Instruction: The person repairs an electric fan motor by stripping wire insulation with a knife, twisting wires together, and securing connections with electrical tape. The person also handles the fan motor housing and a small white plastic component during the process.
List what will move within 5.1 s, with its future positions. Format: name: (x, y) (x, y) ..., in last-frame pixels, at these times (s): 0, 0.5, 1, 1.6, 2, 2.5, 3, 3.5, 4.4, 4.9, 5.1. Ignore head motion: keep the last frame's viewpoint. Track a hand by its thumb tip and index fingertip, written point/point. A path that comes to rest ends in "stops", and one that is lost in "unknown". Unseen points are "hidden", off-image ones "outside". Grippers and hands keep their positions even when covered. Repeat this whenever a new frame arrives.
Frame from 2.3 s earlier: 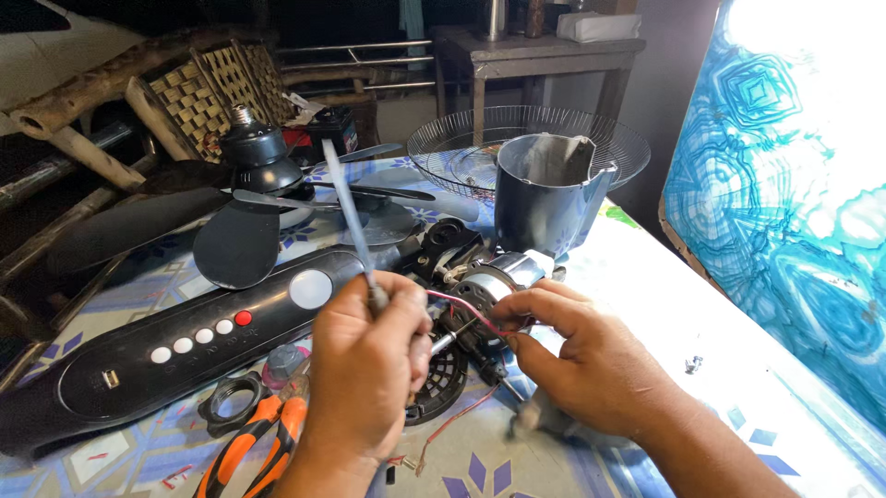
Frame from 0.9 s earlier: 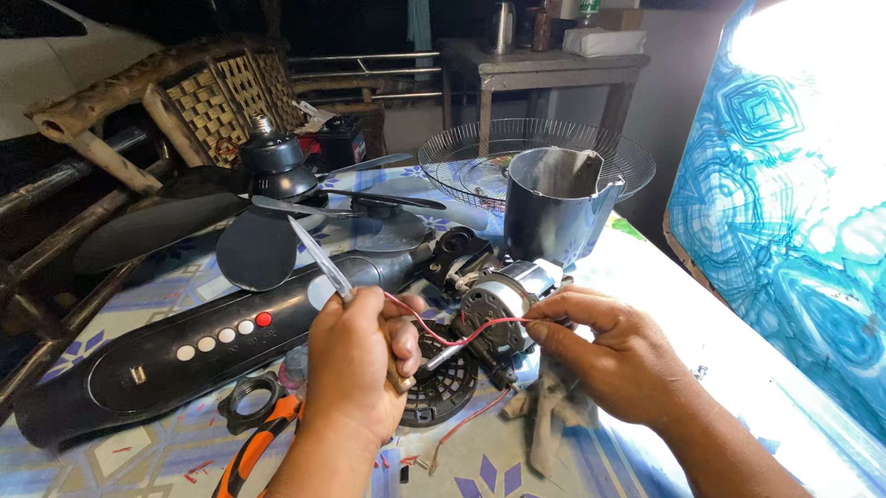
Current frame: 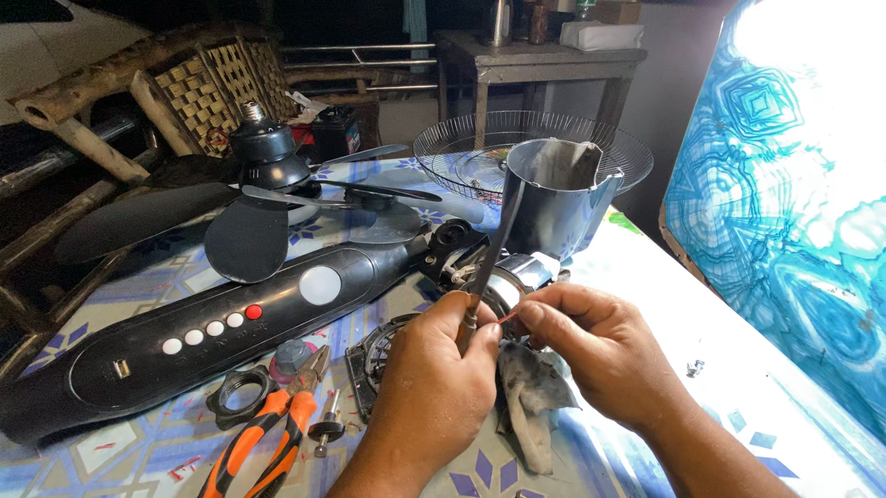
knife with wooden handle: (480, 284) (468, 293) (462, 282) (491, 276) (483, 306) (438, 277) (433, 270) (531, 295) (532, 315) (494, 281) (469, 280)
red wire piece: (507, 318) (507, 329) (507, 311) (543, 335) (507, 317) (489, 329) (492, 323) (558, 416) (559, 411) (520, 300) (512, 300)
left hand: (495, 327)/(491, 328) (485, 338)/(483, 350) (491, 322)/(494, 335) (487, 330)/(488, 345) (511, 334)/(490, 302) (475, 309)/(477, 324) (471, 305)/(473, 317) (514, 341)/(493, 335) (508, 342)/(487, 343) (474, 315)/(456, 320) (453, 308)/(446, 312)
right hand: (534, 313)/(516, 318) (536, 328)/(523, 321) (545, 296)/(520, 295) (545, 289)/(522, 281) (524, 327)/(505, 298) (507, 336)/(493, 326) (517, 332)/(501, 314) (525, 316)/(506, 315) (532, 321)/(511, 321) (536, 312)/(515, 316) (529, 306)/(510, 310)

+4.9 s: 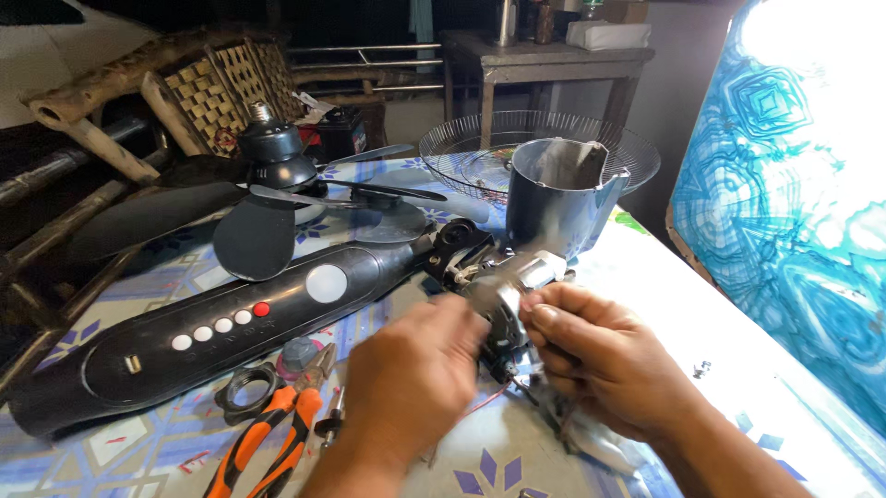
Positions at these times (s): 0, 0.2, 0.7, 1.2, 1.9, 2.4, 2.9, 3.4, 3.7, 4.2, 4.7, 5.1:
knife with wooden handle: (501, 281) (476, 280) (458, 268) (429, 265) (548, 300) (549, 304) (536, 305) (532, 303) (538, 304) (481, 307) (458, 274) (461, 275)
red wire piece: (527, 300) (519, 301) (505, 313) (519, 339) (564, 399) (565, 422) (574, 423) (572, 413) (567, 421) (537, 294) (504, 318) (503, 325)
left hand: (482, 315)/(463, 320) (461, 308)/(453, 312) (493, 312)/(495, 321) (471, 306)/(472, 323) (526, 340)/(517, 351) (524, 339)/(503, 343) (509, 339)/(490, 336) (509, 336)/(489, 345) (516, 335)/(497, 343) (477, 322)/(460, 339) (494, 318)/(497, 312) (497, 307)/(499, 326)
right hand: (544, 312)/(522, 316) (536, 307)/(518, 310) (520, 319)/(509, 334) (528, 369)/(525, 335) (540, 308)/(517, 310) (545, 303)/(527, 319) (552, 309)/(530, 308) (545, 307)/(523, 303) (534, 317)/(513, 321) (573, 308)/(556, 310) (524, 312)/(512, 330) (520, 336)/(509, 331)

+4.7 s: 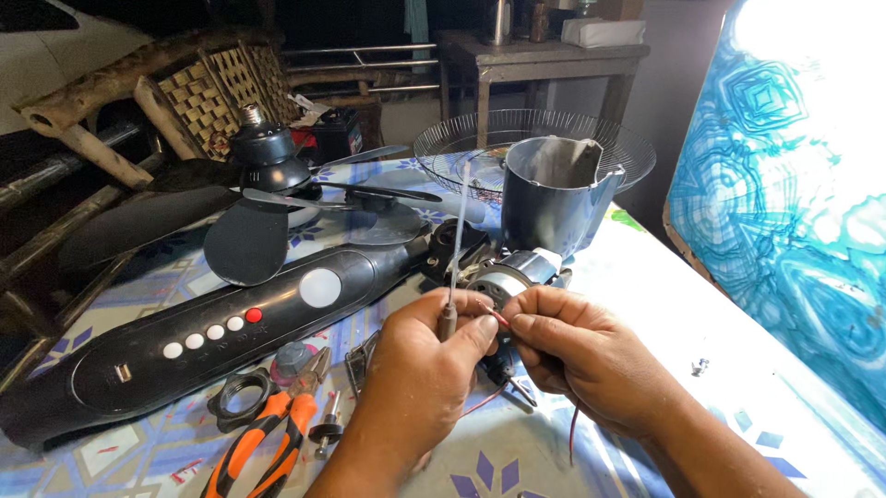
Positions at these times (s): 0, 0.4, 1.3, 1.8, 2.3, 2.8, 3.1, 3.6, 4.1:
knife with wooden handle: (454, 274) (456, 275) (537, 313) (533, 331) (533, 330) (535, 330) (533, 333) (532, 325) (501, 317)
red wire piece: (500, 318) (499, 325) (498, 312) (496, 331) (497, 331) (508, 326) (512, 327) (495, 334) (527, 324)
left hand: (490, 318)/(493, 312) (493, 307)/(495, 326) (519, 354)/(502, 348) (521, 371)/(517, 371) (522, 363)/(521, 350) (524, 365)/(519, 346) (518, 371)/(515, 363) (525, 362)/(521, 353) (501, 355)/(504, 365)
right hand: (520, 312)/(508, 331) (516, 337)/(506, 331) (535, 319)/(515, 314) (530, 333)/(509, 344) (535, 334)/(513, 343) (555, 325)/(537, 328) (552, 324)/(545, 335) (532, 337)/(516, 338) (552, 324)/(548, 330)

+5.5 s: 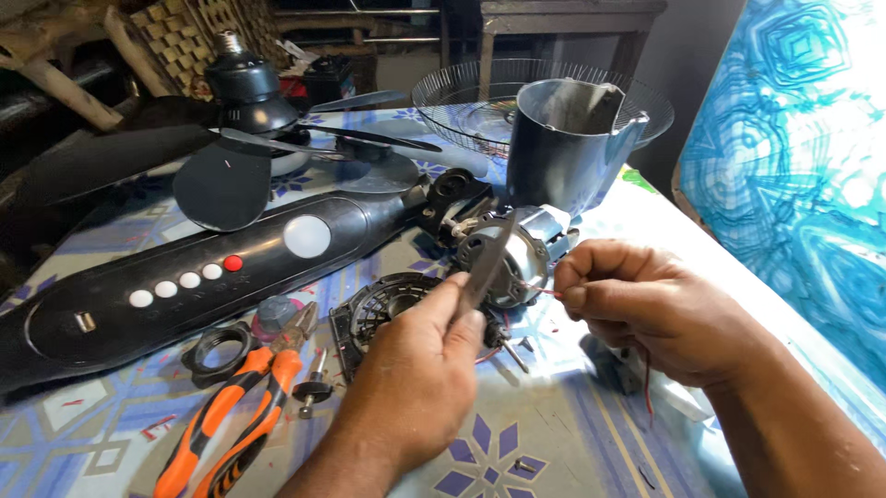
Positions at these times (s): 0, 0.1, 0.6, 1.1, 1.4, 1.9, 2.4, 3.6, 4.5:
knife with wooden handle: (482, 274) (526, 290) (540, 300) (542, 307) (541, 305) (529, 287) (464, 261) (548, 288) (546, 284)
red wire piece: (551, 293) (537, 302) (509, 304) (514, 303) (517, 298) (614, 402) (502, 316) (517, 279) (505, 287)
left hand: (469, 321)/(467, 297) (525, 315)/(509, 268) (525, 343)/(494, 288) (527, 349)/(492, 288) (529, 345)/(499, 292) (527, 335)/(541, 294) (489, 296)/(494, 320) (526, 335)/(515, 356) (527, 324)/(516, 345)
right hand: (574, 294)/(560, 290) (553, 307)/(534, 308) (535, 318)/(521, 317) (531, 321)/(531, 326) (532, 313)/(523, 311) (524, 308)/(525, 310) (512, 326)/(513, 326) (535, 285)/(527, 292) (539, 295)/(522, 299)

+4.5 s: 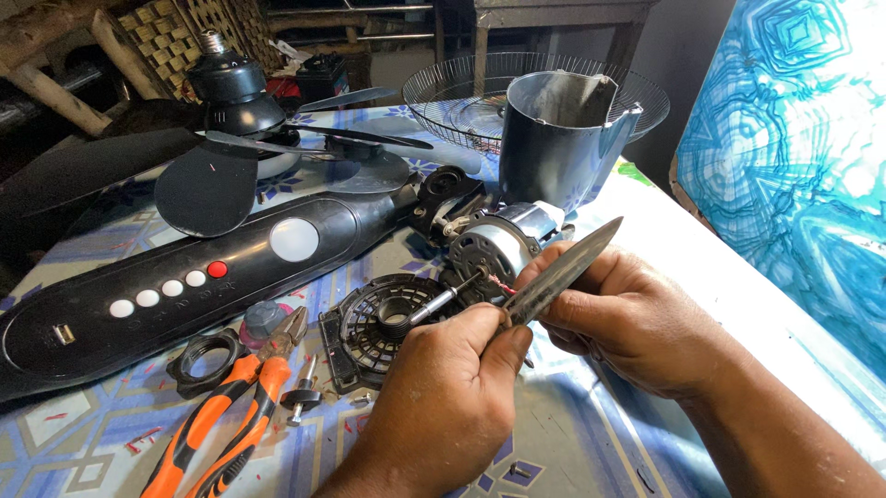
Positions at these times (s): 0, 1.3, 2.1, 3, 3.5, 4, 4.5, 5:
knife with wooden handle: (547, 285) (546, 289) (545, 278) (447, 259) (420, 241) (430, 247) (450, 251) (432, 248)
red wire piece: (505, 288) (506, 283) (505, 285) (505, 310) (555, 258) (495, 301) (494, 313) (488, 318)
left hand: (528, 326)/(517, 347) (524, 338)/(508, 347) (531, 323)/(532, 287) (495, 298)/(489, 325) (468, 291)/(468, 312) (485, 295)/(487, 302) (482, 306)/(480, 309) (469, 300)/(474, 320)
right hand: (540, 296)/(523, 299) (548, 296)/(522, 294) (535, 304)/(516, 294) (516, 316)/(507, 322) (573, 249)/(557, 244) (508, 313)/(503, 311) (509, 328)/(506, 324) (500, 328)/(500, 326)

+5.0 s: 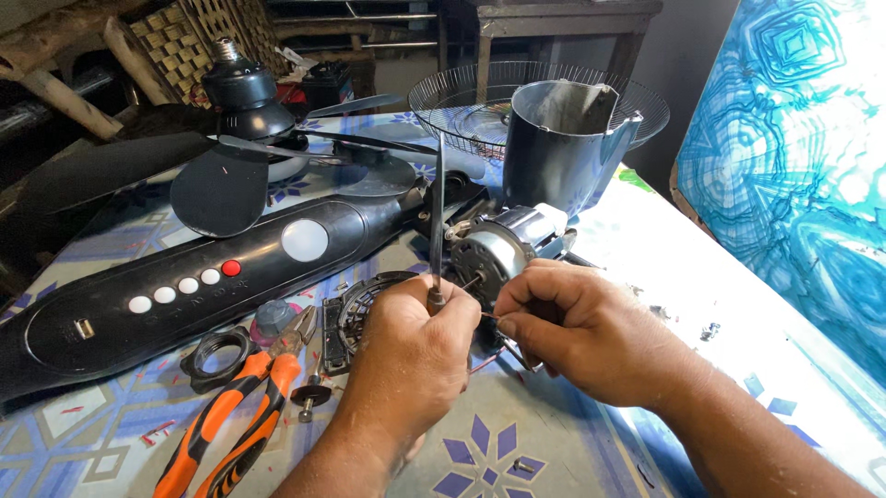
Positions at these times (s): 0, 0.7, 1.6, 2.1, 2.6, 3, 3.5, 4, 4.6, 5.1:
knife with wooden handle: (436, 249) (451, 251) (461, 255) (443, 261) (434, 265) (447, 267) (452, 266) (449, 271) (454, 260) (477, 258)
red wire piece: (490, 317) (501, 304) (500, 304) (497, 298) (492, 303) (497, 310) (506, 315) (505, 306) (504, 292) (506, 302)
left hand: (471, 300)/(476, 319) (496, 307)/(492, 310) (498, 314)/(493, 316) (481, 297)/(486, 320) (480, 310)/(476, 316) (491, 309)/(484, 322) (493, 317)/(486, 330) (494, 311)/(491, 327) (493, 301)/(492, 318) (501, 314)/(495, 324)
right hand: (501, 327)/(502, 325) (513, 315)/(505, 319) (518, 301)/(504, 302) (520, 293)/(513, 288) (510, 290)/(511, 317) (512, 301)/(516, 331) (526, 311)/(523, 312) (526, 298)/(514, 302) (528, 286)/(509, 288) (521, 290)/(508, 299)

